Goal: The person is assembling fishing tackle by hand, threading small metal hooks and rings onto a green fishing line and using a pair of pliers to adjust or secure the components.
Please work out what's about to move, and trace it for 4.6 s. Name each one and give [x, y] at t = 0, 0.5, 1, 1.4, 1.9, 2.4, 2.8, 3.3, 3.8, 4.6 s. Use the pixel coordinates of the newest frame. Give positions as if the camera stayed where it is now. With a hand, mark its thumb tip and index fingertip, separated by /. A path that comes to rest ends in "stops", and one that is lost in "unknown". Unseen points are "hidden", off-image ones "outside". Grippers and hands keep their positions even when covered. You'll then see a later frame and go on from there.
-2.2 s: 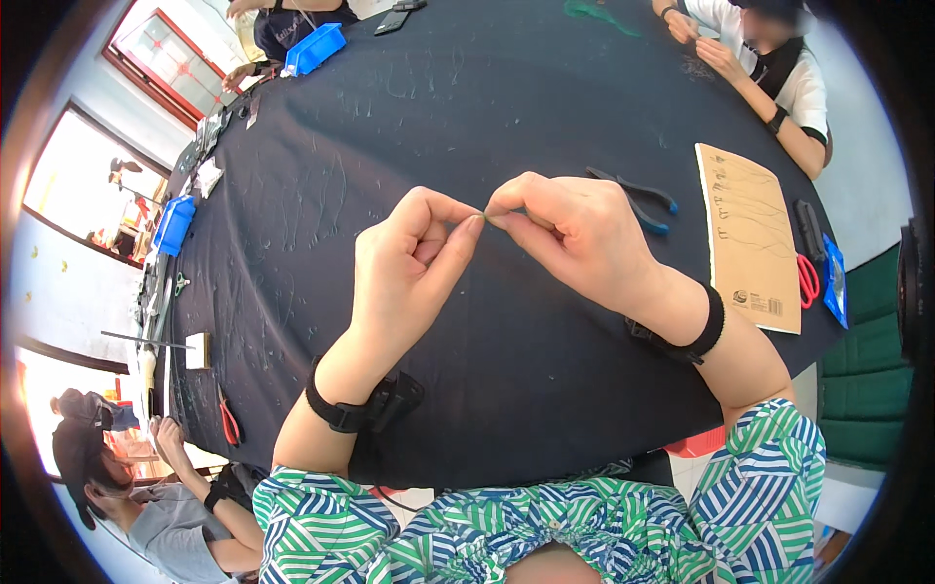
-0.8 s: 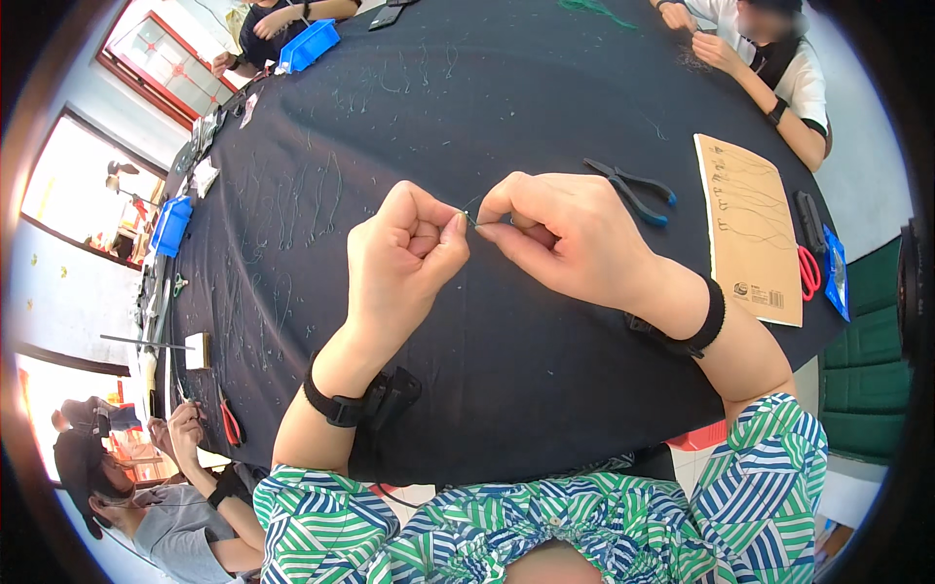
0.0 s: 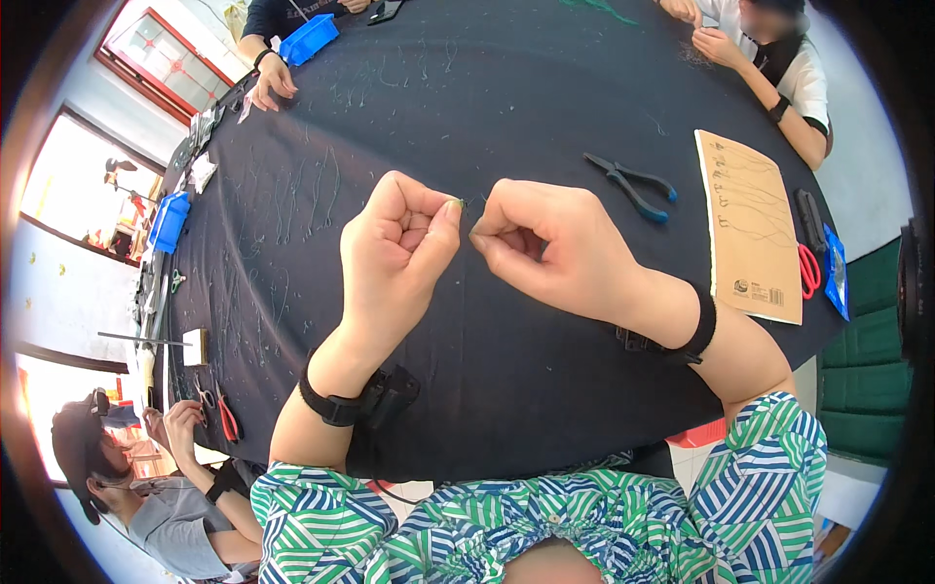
green fishing line with small metal hook: [466, 209] [480, 212] [477, 211] [474, 209] [478, 207] [487, 210] [478, 203] [486, 210] [477, 201] [479, 202]
left hand: [452, 204]/[442, 215] [473, 234]/[456, 237] [463, 220]/[449, 227] [463, 213]/[451, 221] [462, 217]/[448, 224] [473, 225]/[464, 224] [455, 211]/[447, 214] [476, 228]/[464, 225] [458, 208]/[451, 210] [458, 209]/[454, 208]
right hand: [487, 243]/[499, 241] [499, 209]/[499, 199] [482, 231]/[494, 237] [495, 224]/[487, 216] [489, 222]/[502, 226] [503, 202]/[501, 196] [490, 238]/[505, 238] [502, 200]/[501, 192] [493, 235]/[499, 231] [497, 236]/[502, 231]

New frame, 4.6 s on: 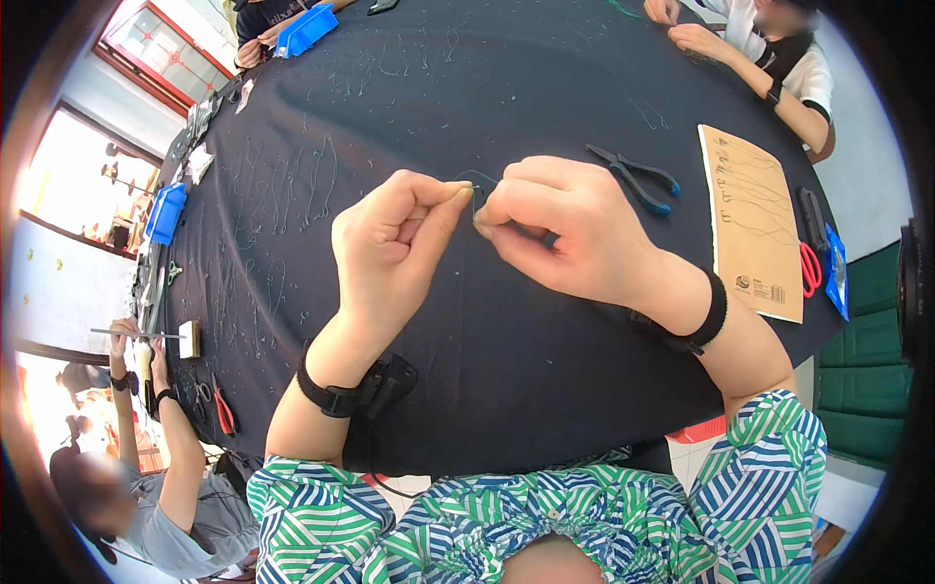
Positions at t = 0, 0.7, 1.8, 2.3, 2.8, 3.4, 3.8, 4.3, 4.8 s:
black pliers with blue-tipped handles: [633, 172] [633, 172] [633, 172] [603, 168] [515, 162] [491, 181] [527, 151] [691, 87] [666, 134]
green fishing line with small metal hook: [478, 190] [459, 179] [409, 152] [450, 181] [433, 161] [435, 168] [437, 151] [502, 105] [384, 146]
left hand: [457, 197]/[452, 196] [444, 183]/[440, 182] [388, 149]/[406, 155] [436, 176]/[437, 184] [421, 165]/[420, 167] [427, 170]/[424, 177] [418, 171]/[413, 181] [402, 163]/[395, 169] [354, 154]/[357, 160]
right hand: [496, 225]/[501, 220] [477, 240]/[480, 242] [634, 171]/[644, 151] [609, 183]/[621, 174] [587, 213]/[603, 182] [556, 226]/[574, 193] [571, 197]/[588, 173] [694, 103]/[713, 102] [665, 147]/[683, 140]

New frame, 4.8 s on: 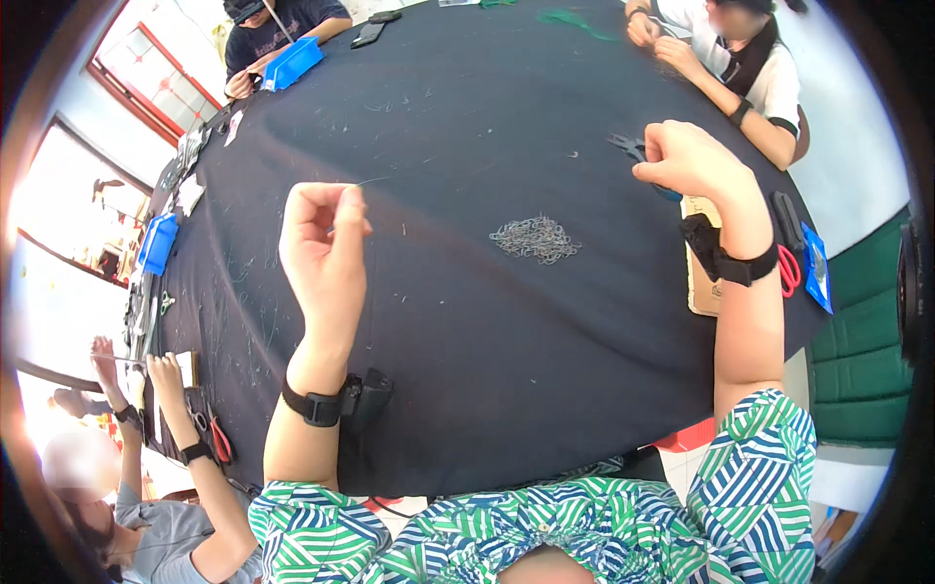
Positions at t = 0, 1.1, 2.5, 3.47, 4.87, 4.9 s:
black pliers with blue-tipped handles: [643, 156] hidden [583, 217] stops
green fishing line with small metal hook: [377, 181] [475, 229] [575, 172] [530, 187] [490, 211] [490, 210]
left hand: [349, 189]/[351, 195] [457, 236]/[455, 225] [545, 217]/[543, 225] [453, 249]/[446, 253] [430, 237]/[455, 254] [426, 233]/[454, 252]
right hand: [643, 169]/[660, 160] [499, 236]/[494, 230] [611, 103]/[623, 108] [597, 122]/[638, 133] [532, 131]/[520, 110] [530, 132]/[516, 111]

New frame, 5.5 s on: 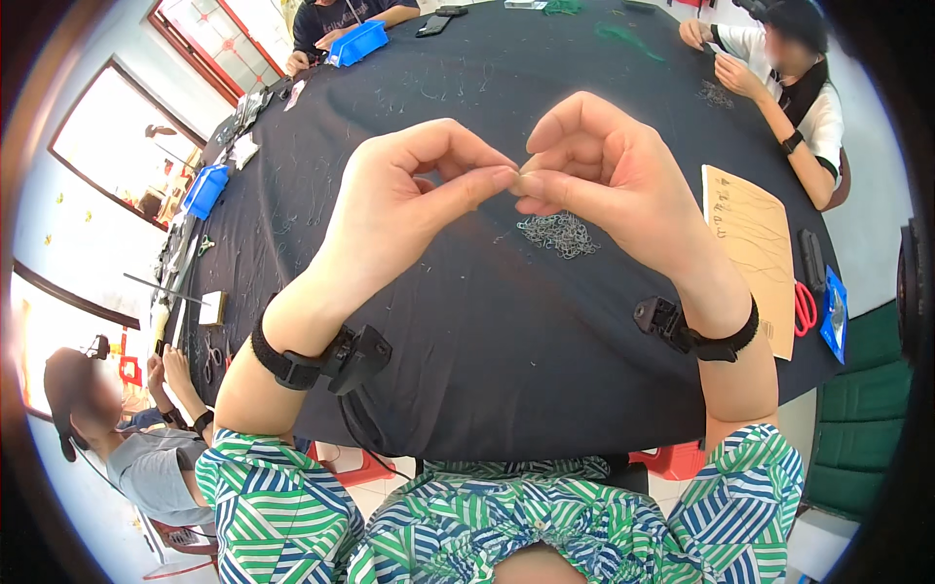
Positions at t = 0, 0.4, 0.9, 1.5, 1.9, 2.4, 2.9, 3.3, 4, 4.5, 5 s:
green fishing line with small metal hook: [519, 175] [454, 189] [272, 242] [278, 112] [331, 164] hidden hidden hidden hidden hidden hidden
length of green fishing line: hidden hidden hidden hidden [655, 155] [655, 155] [660, 164] [662, 167] [576, 224] [555, 233] [526, 244]
left hand: [496, 184]/[496, 169] [435, 183]/[429, 178] [263, 228]/[261, 233] [275, 90]/[274, 96] [326, 146]/[326, 153] [356, 183]/[351, 177] [458, 287]/[458, 265] [496, 325]/[510, 299] [530, 231]/[558, 198] [542, 243]/[532, 245] [487, 244]/[482, 245]
right hand: [533, 177]/[538, 149] [530, 204]/[526, 166] [586, 329]/[580, 289] [576, 295]/[577, 264] [585, 281]/[591, 258] [697, 182]/[700, 178] [671, 181]/[673, 180] [672, 171]/[676, 171] [595, 231]/[598, 219] [581, 237]/[584, 226] [568, 242]/[574, 229]

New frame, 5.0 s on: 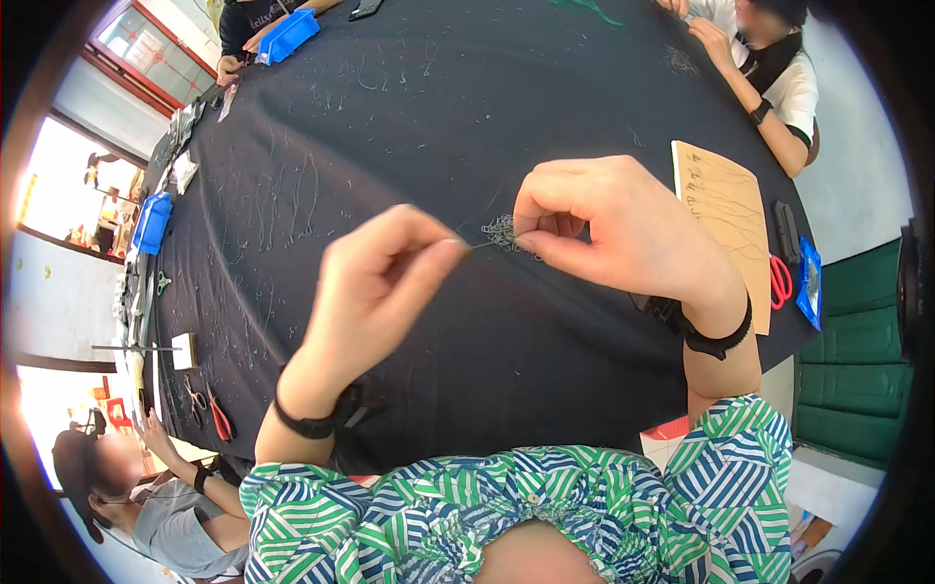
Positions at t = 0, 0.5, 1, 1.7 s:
length of green fishing line: [491, 244] [517, 238] [519, 248] [506, 251]
left hand: [450, 251]/[445, 251] [441, 277]/[442, 225] [504, 247]/[503, 250] [497, 257]/[492, 261]

